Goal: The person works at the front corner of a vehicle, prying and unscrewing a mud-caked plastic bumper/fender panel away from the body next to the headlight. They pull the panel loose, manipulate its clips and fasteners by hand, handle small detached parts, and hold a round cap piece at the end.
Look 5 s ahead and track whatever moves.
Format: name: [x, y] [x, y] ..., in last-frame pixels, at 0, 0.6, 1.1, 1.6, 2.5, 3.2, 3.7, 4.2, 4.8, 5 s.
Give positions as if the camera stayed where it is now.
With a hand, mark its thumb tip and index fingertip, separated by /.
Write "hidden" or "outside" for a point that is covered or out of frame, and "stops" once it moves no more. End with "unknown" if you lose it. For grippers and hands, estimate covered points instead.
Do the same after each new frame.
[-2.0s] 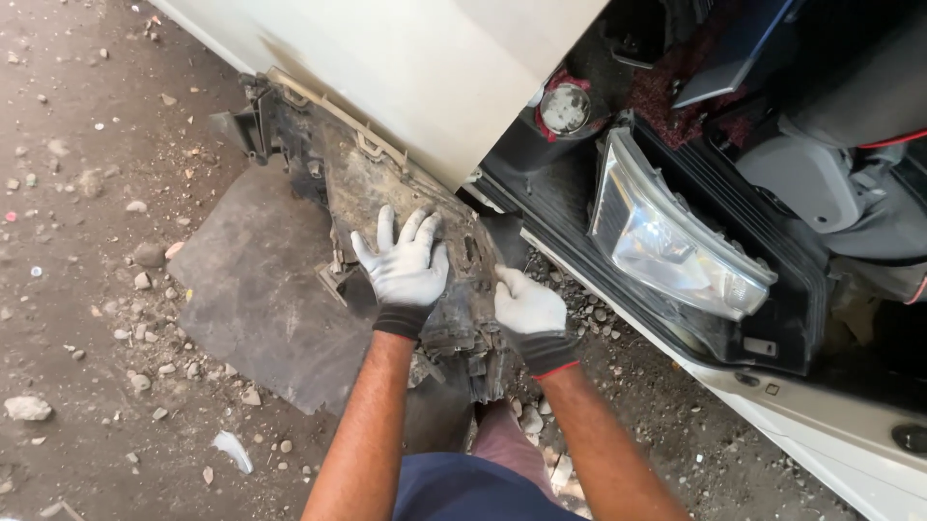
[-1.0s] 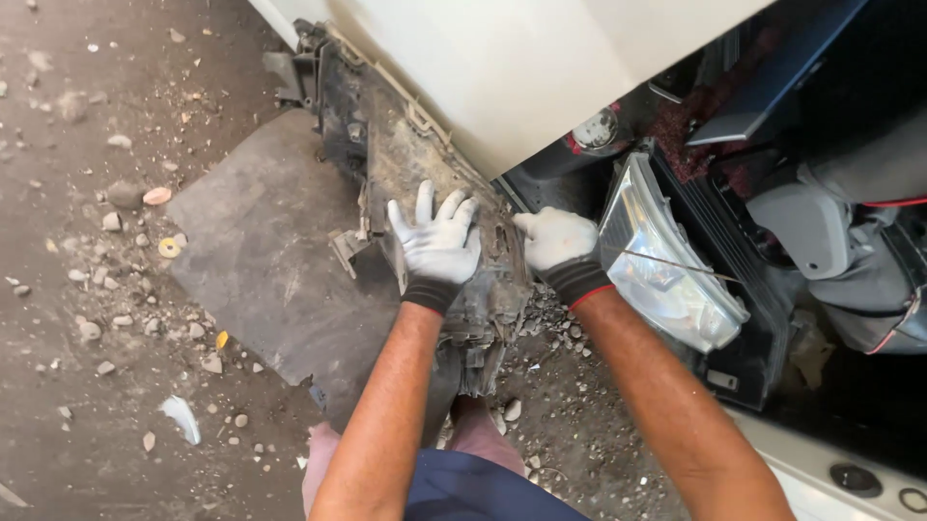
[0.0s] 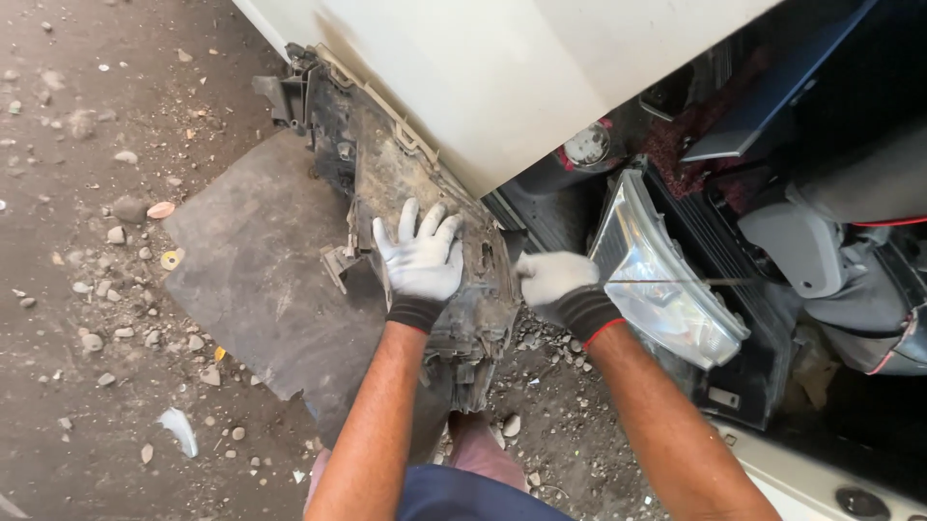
thin metal rod: [678, 282] hidden hidden hidden [337, 330] [370, 482] stops
small muddy plastic bracket: [418, 368] [418, 368] [418, 368] [418, 368] [418, 368] [418, 379] [388, 399] [413, 444] [406, 442] [387, 446]
left hand: [457, 245]/[456, 220] [456, 247]/[453, 219] [484, 254]/[480, 202] [535, 407]/[527, 407] [389, 371]/[375, 352] [407, 375]/[412, 370] [385, 420]/[373, 366] [407, 463]/[385, 413] [355, 414]/[359, 401] [333, 398]/[341, 392]
right hand: [532, 289]/[521, 281] [520, 288]/[502, 283] [621, 315]/[614, 292] [571, 326]/[559, 307] [401, 399]/[407, 382] [417, 392]/[432, 398] [401, 418]/[418, 380] [416, 413]/[418, 369] [419, 394]/[411, 378] [417, 399]/[401, 381]

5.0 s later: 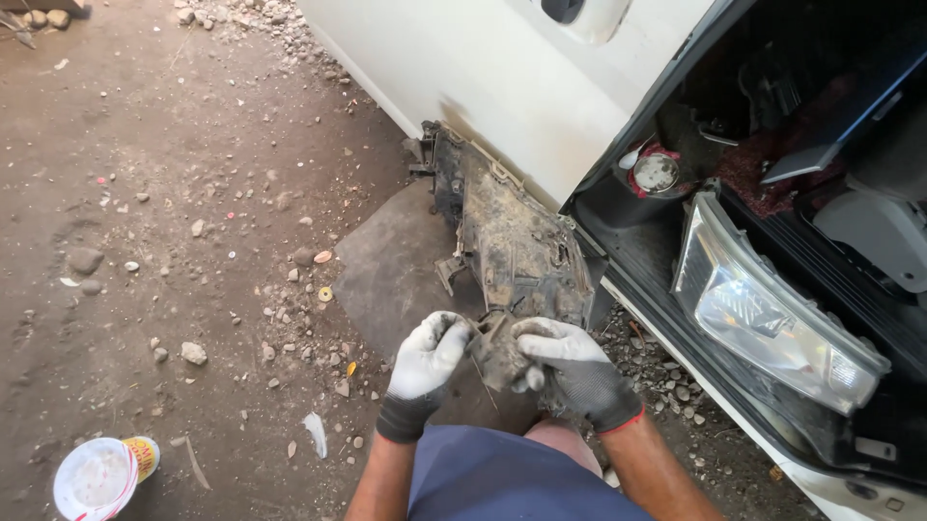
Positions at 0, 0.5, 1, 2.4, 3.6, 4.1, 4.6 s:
small muddy plastic bracket: [501, 352] [492, 352] [497, 336] [502, 325] [484, 321] [541, 324] [586, 248]
left hand: [464, 329]/[469, 330] [473, 317]/[482, 290] [465, 302]/[491, 316] [486, 317]/[483, 304] [502, 341]/[474, 305] [538, 342]/[523, 303] [560, 255]/[556, 248]
right hand: [525, 338]/[514, 333] [521, 337]/[498, 342] [511, 342]/[504, 322] [523, 324]/[505, 296] [511, 309]/[498, 290] [544, 318]/[523, 329] [586, 270]/[579, 254]

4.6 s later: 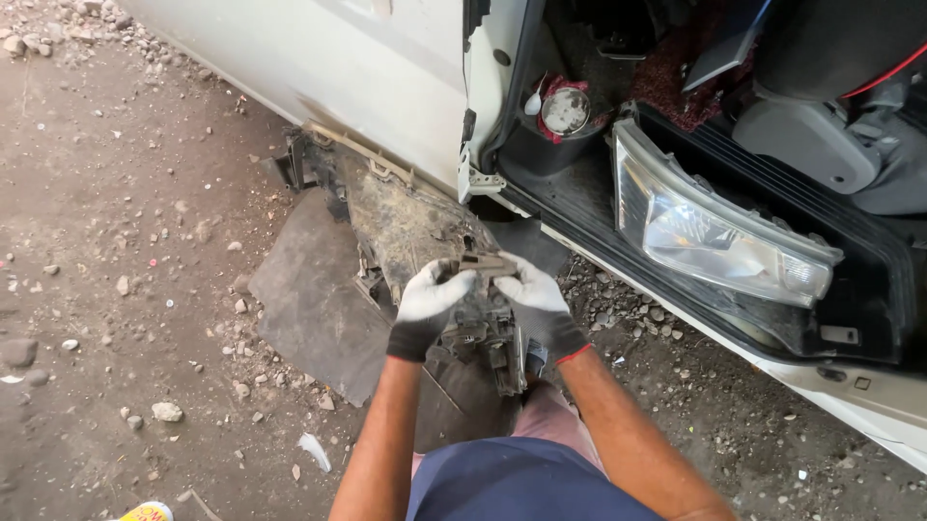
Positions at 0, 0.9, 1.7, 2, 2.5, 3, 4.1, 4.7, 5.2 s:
small muddy plastic bracket: [487, 266] [498, 236] [502, 243] [501, 245] [496, 242] [476, 238] [450, 247] [459, 262] [462, 256]
left hand: [464, 276]/[463, 263] [481, 246]/[483, 224] [482, 247]/[481, 239] [478, 249]/[478, 239] [475, 246]/[475, 239] [454, 239]/[454, 229] [438, 252]/[431, 256] [428, 253]/[425, 250] [434, 284]/[375, 285]
right hand: [499, 280]/[492, 259] [523, 242]/[520, 246] [509, 252]/[509, 239] [505, 256]/[516, 243] [503, 251]/[508, 241] [500, 236]/[492, 219] [481, 254]/[456, 236] [472, 252]/[447, 245] [478, 249]/[454, 244]

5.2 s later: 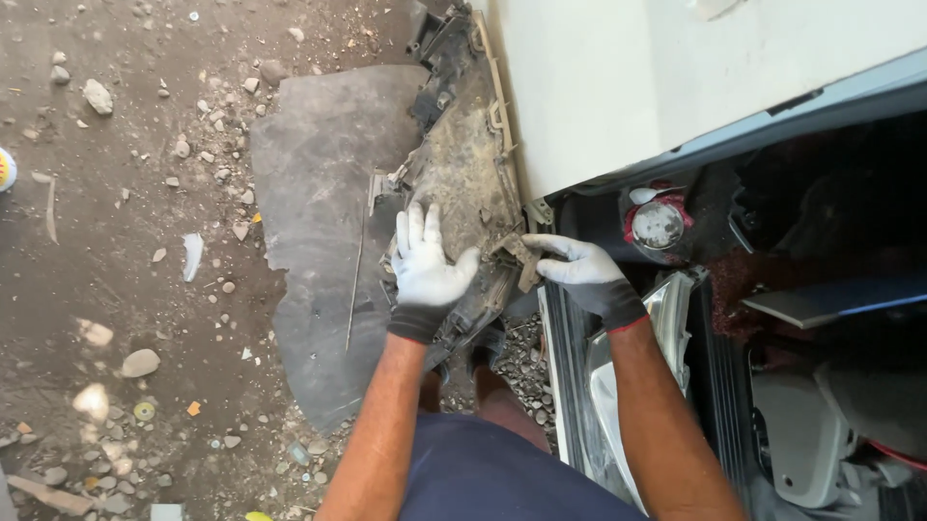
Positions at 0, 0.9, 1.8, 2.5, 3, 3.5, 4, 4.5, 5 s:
small white glue bottle with thin nozzle: [642, 195] [642, 195] hidden hidden hidden [640, 233] [581, 282] [549, 223] [519, 221]
left hand: [477, 256]/[433, 208] [515, 263]/[439, 220] [516, 252]/[439, 212] [520, 259]/[446, 216] [520, 255]/[438, 216] [523, 254]/[439, 217] stops
right hand: [540, 268]/[522, 244] [534, 275]/[520, 249] [531, 266]/[523, 239] [641, 229]/[653, 220] [653, 197]/[658, 196] [643, 226]/[640, 222] [586, 292]/[568, 264] [562, 228]/[537, 208] [528, 208]/[532, 204]

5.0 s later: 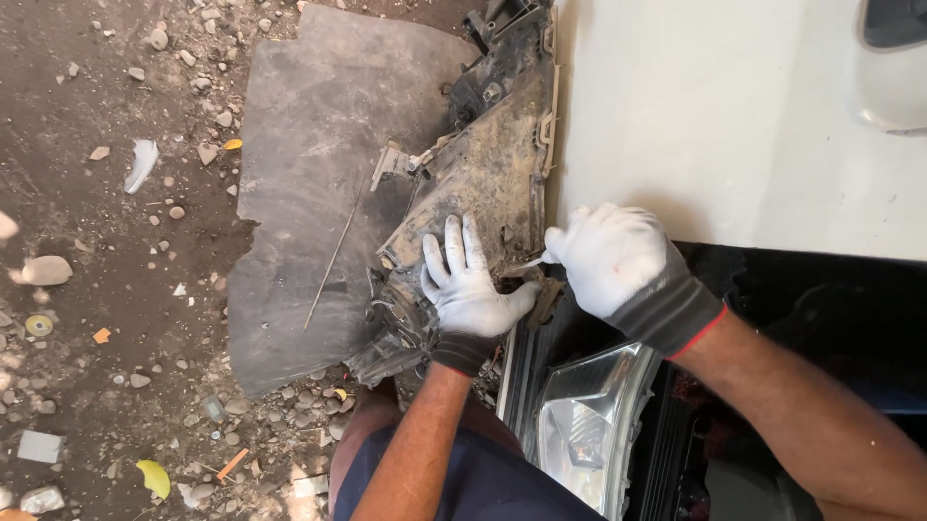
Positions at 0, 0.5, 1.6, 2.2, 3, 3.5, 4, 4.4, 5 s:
small white glue bottle with thin nozzle: [552, 256] [537, 257] [533, 256] [534, 252] [544, 246] [540, 247] [541, 245] [544, 243] [533, 252]
right hand: [572, 251]/[575, 246] [558, 261]/[554, 249] [562, 261]/[544, 245] [560, 257]/[544, 245] [564, 249]/[557, 240] [558, 250]/[555, 240] [555, 250]/[554, 239] [559, 246]/[561, 237] [547, 252]/[548, 242]

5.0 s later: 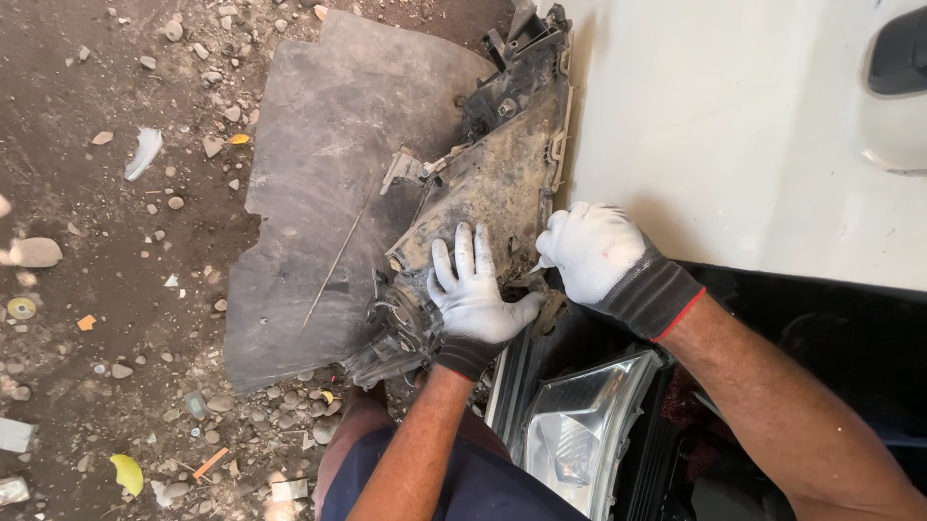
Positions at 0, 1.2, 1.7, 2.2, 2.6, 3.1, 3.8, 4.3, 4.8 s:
small white glue bottle with thin nozzle: [546, 262] [578, 458] [542, 400] [543, 388] [542, 378] [543, 380] [544, 378] [543, 380] [545, 387]
left hand: [539, 304]/[474, 228] [545, 301]/[491, 219] [558, 311]/[505, 217] [548, 302]/[498, 211] stops
right hand: [560, 262]/[560, 253] [572, 469]/[578, 446] [538, 408]/[544, 401] [539, 396]/[543, 389] [538, 384]/[541, 382] [542, 382]/[540, 384] [543, 383]/[543, 381] [541, 384]/[541, 385] [543, 389]/[542, 390]

